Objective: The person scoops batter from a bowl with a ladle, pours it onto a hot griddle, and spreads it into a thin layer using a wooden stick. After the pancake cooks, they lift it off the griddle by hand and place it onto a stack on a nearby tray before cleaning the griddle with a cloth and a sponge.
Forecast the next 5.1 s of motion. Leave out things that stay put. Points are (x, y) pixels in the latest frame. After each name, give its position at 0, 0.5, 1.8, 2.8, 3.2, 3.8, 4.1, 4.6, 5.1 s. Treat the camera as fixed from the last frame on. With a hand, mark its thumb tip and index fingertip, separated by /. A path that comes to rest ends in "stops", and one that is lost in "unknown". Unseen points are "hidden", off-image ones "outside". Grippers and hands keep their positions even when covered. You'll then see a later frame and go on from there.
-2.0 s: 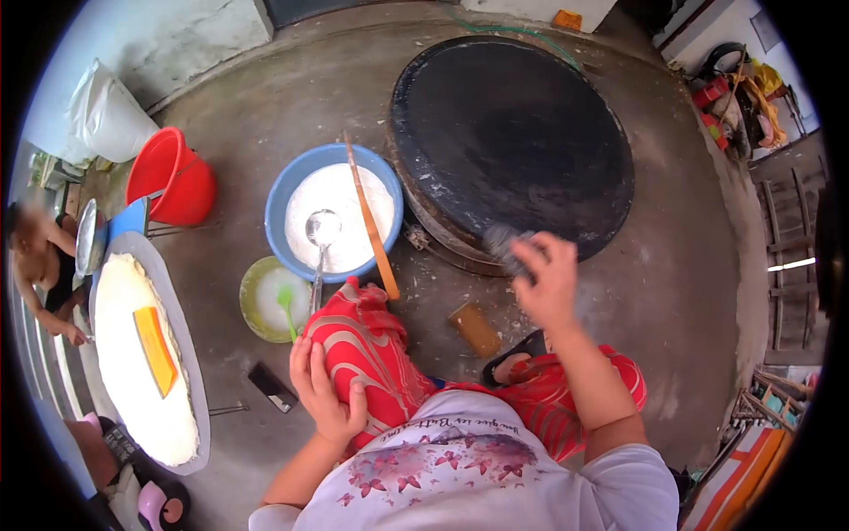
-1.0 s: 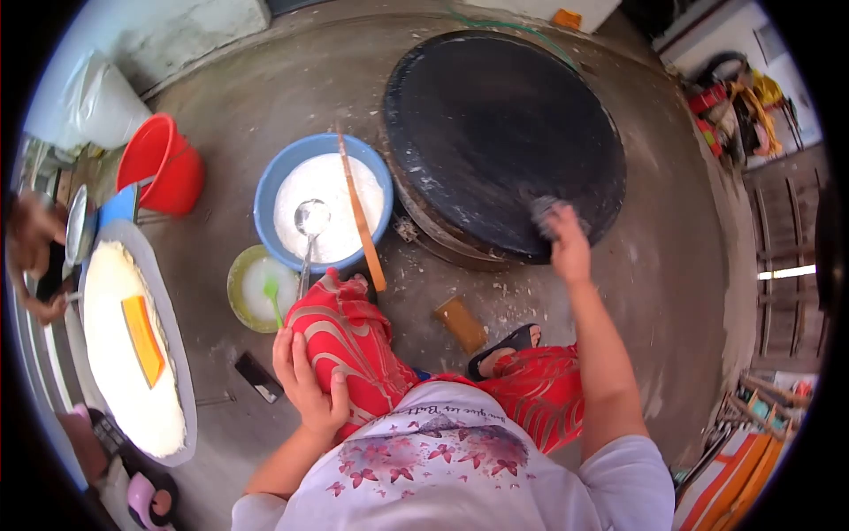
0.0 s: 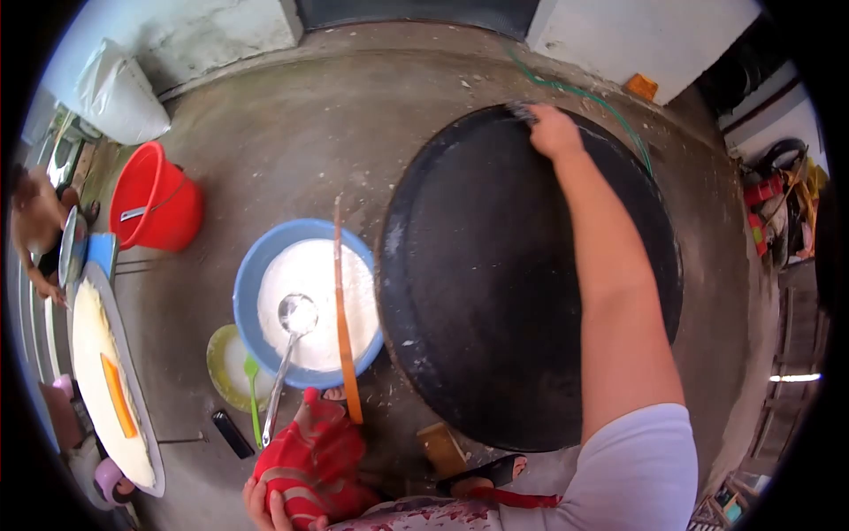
dark gray cleaning cloth: (523, 112) (673, 277) (393, 400) (393, 400) (393, 400) hidden hidden hidden hidden
yellow-brown sponge block: (442, 450) (442, 450) (439, 447) (450, 443) (435, 450) (421, 456) stops
long wooden spreading stick: (342, 319) (342, 319) (342, 319) (342, 319) (342, 319) (344, 319) (287, 384) (262, 388) (262, 388)
left hand: (329, 518)/(272, 492) (341, 527)/(284, 503) outside/(256, 515) outside/(257, 520) outside/(249, 517) (234, 500)/(206, 470) (258, 422)/(242, 403) (258, 434)/(266, 434) (254, 418)/(261, 418)
right hand: (538, 129)/(529, 109) (675, 300)/(679, 284) (435, 464)/(463, 431) (437, 442)/(475, 435) (445, 440)/(470, 433) (353, 422)/(356, 407) (336, 446)/(335, 428) (273, 413)/(277, 402) (274, 413)/(275, 397)

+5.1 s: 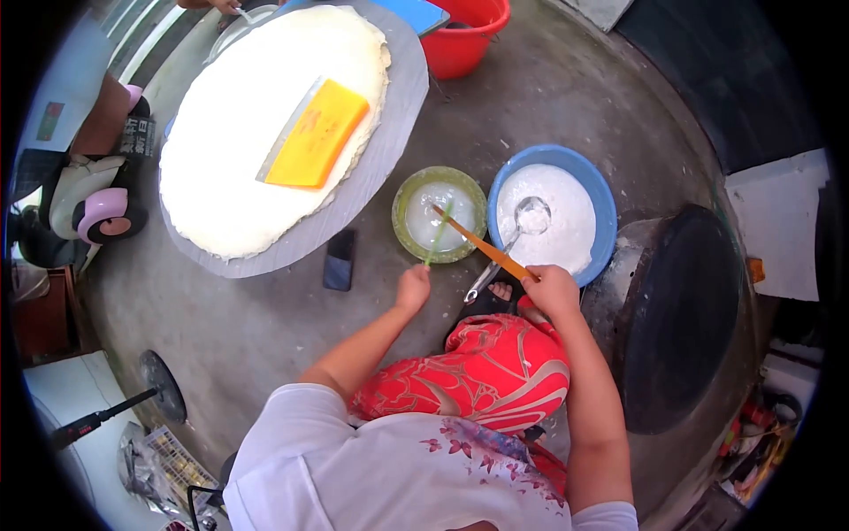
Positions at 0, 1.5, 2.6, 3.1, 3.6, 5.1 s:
long wooden spreading stick: (488, 250) (490, 247) (518, 257) (602, 310) (643, 340) (649, 347)
metal ladle: (507, 248) (507, 248) (507, 248) (508, 248) (540, 238) (546, 256)
left hand: (423, 264)/(424, 269) (423, 266)/(423, 271) (413, 272)/(407, 262) (492, 255)/(495, 266) (526, 268)/(521, 274) (541, 269)/(543, 275)
right hand: (528, 281)/(530, 268) (519, 281)/(518, 284) (560, 303)/(566, 283) (592, 404)/(597, 404) (602, 425)/(605, 425) (603, 435)/(604, 435)

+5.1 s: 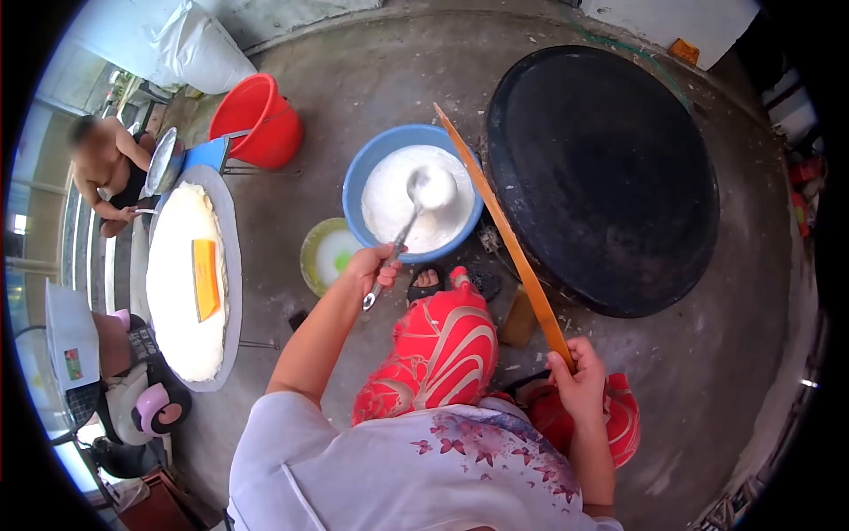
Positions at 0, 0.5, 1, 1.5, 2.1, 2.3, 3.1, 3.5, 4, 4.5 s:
long wooden spreading stick: (508, 236) (506, 235) (511, 231) (515, 219) (552, 239) (554, 245) (625, 212) (604, 178) (586, 176) (570, 180)
metal ladle: (405, 231) (404, 232) (417, 239) (349, 219) (393, 255) (371, 259) (467, 122) (526, 132) (524, 140) (540, 64)
left hand: (392, 247)/(402, 250) (380, 252)/(379, 249) (403, 253)/(414, 260) (331, 262)/(351, 261) (386, 266)/(395, 270) (360, 283)/(370, 286) (446, 151)/(469, 160) (524, 161)/(531, 155) (522, 176)/(521, 162) (526, 79)/(551, 81)
right hand: (553, 355)/(558, 352) (553, 354)/(557, 351) (552, 346)/(555, 344) (566, 347)/(572, 324) (573, 360)/(574, 344) (581, 363)/(583, 347) (646, 323)/(658, 288) (636, 276)/(643, 242) (619, 253)/(621, 221) (617, 250)/(610, 221)

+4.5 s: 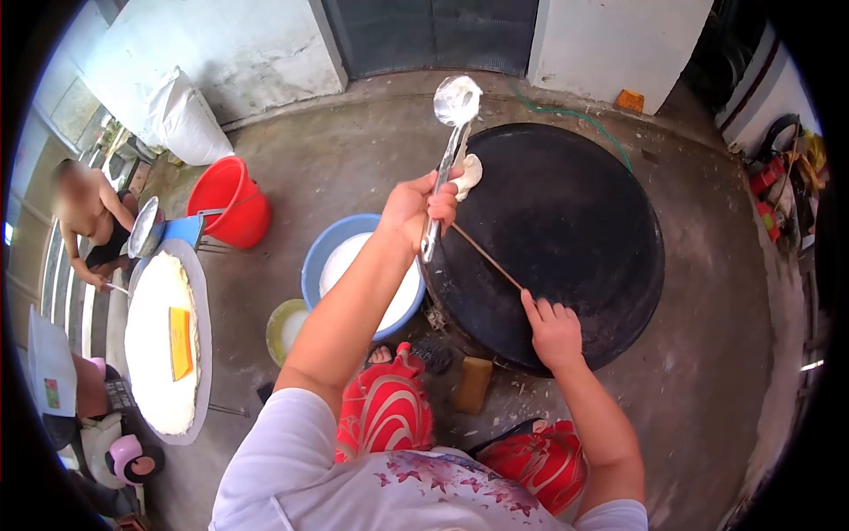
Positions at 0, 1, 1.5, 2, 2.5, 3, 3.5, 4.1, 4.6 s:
long wooden spreading stick: (490, 259) (480, 225) (537, 207) (511, 200) (558, 191) (547, 178) (600, 209) (603, 210) (629, 236)
metal ladle: (446, 162) (350, 303) (353, 308) (348, 308) (347, 309) (348, 306) (346, 308) (343, 306) (330, 305)
left hand: (435, 176)/(457, 175) (340, 320)/(355, 311) (343, 324)/(358, 318) (342, 324)/(355, 317) (341, 325)/(353, 317) (343, 323)/(354, 315) (339, 322)/(351, 316) (335, 322)/(347, 316) (325, 319)/(336, 313)
right hand: (541, 316)/(530, 291) (527, 277)/(526, 251) (547, 257)/(551, 234) (546, 261)/(549, 234) (562, 244)/(572, 222) (562, 237)/(574, 211) (590, 266)/(608, 240) (590, 266)/(609, 243) (620, 290)/(633, 275)

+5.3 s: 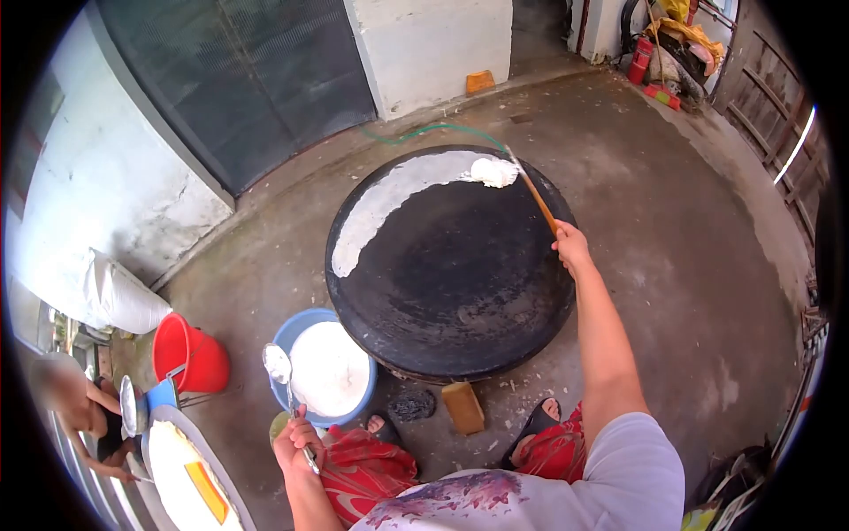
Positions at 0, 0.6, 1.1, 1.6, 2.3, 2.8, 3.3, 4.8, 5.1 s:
long wooden spreading stick: (537, 199) (529, 212) (464, 232) (466, 234) (441, 257) (403, 293) (407, 338) (374, 368) (387, 374)
metal ladle: (289, 397) (294, 401) (290, 405) (289, 407) (285, 410) (286, 412) (284, 419) (273, 426) (274, 427)
left hand: (291, 418)/(298, 406) (295, 418)/(306, 407) (291, 420)/(301, 410) (289, 422)/(301, 413) (287, 426)/(300, 416) (286, 426)/(299, 416) (285, 432)/(296, 424) (274, 439)/(284, 432) (275, 439)/(285, 432)
right hand: (556, 229)/(549, 220) (546, 246)/(544, 239) (495, 255)/(492, 247) (491, 262)/(487, 253) (470, 293)/(464, 282) (454, 314)/(448, 302) (454, 373)/(451, 358) (370, 395)/(380, 362) (385, 404)/(394, 370)

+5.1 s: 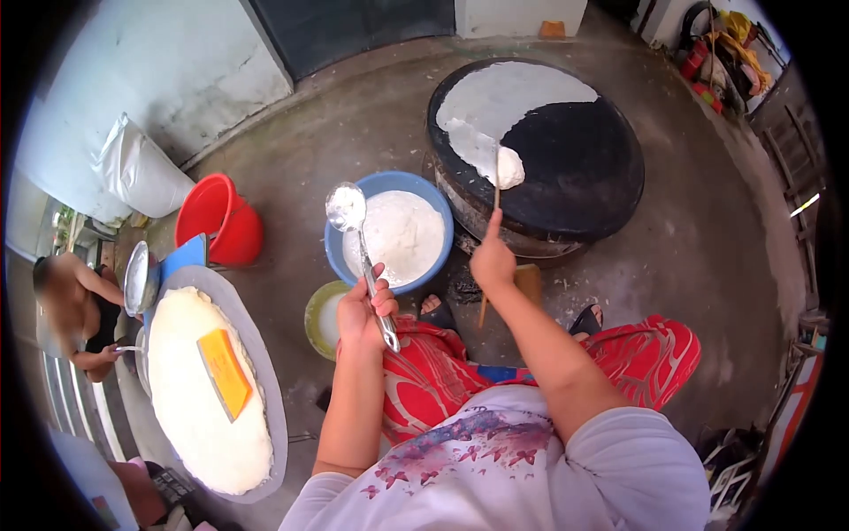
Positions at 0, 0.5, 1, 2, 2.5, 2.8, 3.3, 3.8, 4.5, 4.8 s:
long wooden spreading stick: (495, 219) (535, 249) (546, 240) (633, 226) (639, 206) (650, 186) (642, 150) (630, 136) stops
metal ladle: (366, 260) (368, 261) (376, 256) (400, 242) (422, 228) (434, 220) (443, 217) (446, 212) stops
left hand: (362, 278)/(379, 267) (365, 275)/(383, 265) (371, 271)/(389, 262) (395, 256)/(414, 248) (413, 242)/(432, 235) (426, 235)/(444, 228) (435, 230)/(452, 223) stops
right hand: (484, 253)/(503, 215) (521, 278)/(541, 240) (556, 282)/(565, 243) (634, 257)/(637, 232) (643, 230)/(644, 207) (661, 213)/(656, 193) (656, 177)/(650, 159) (650, 163)/(641, 141) (649, 157)/(641, 148) (639, 158)/(633, 153)

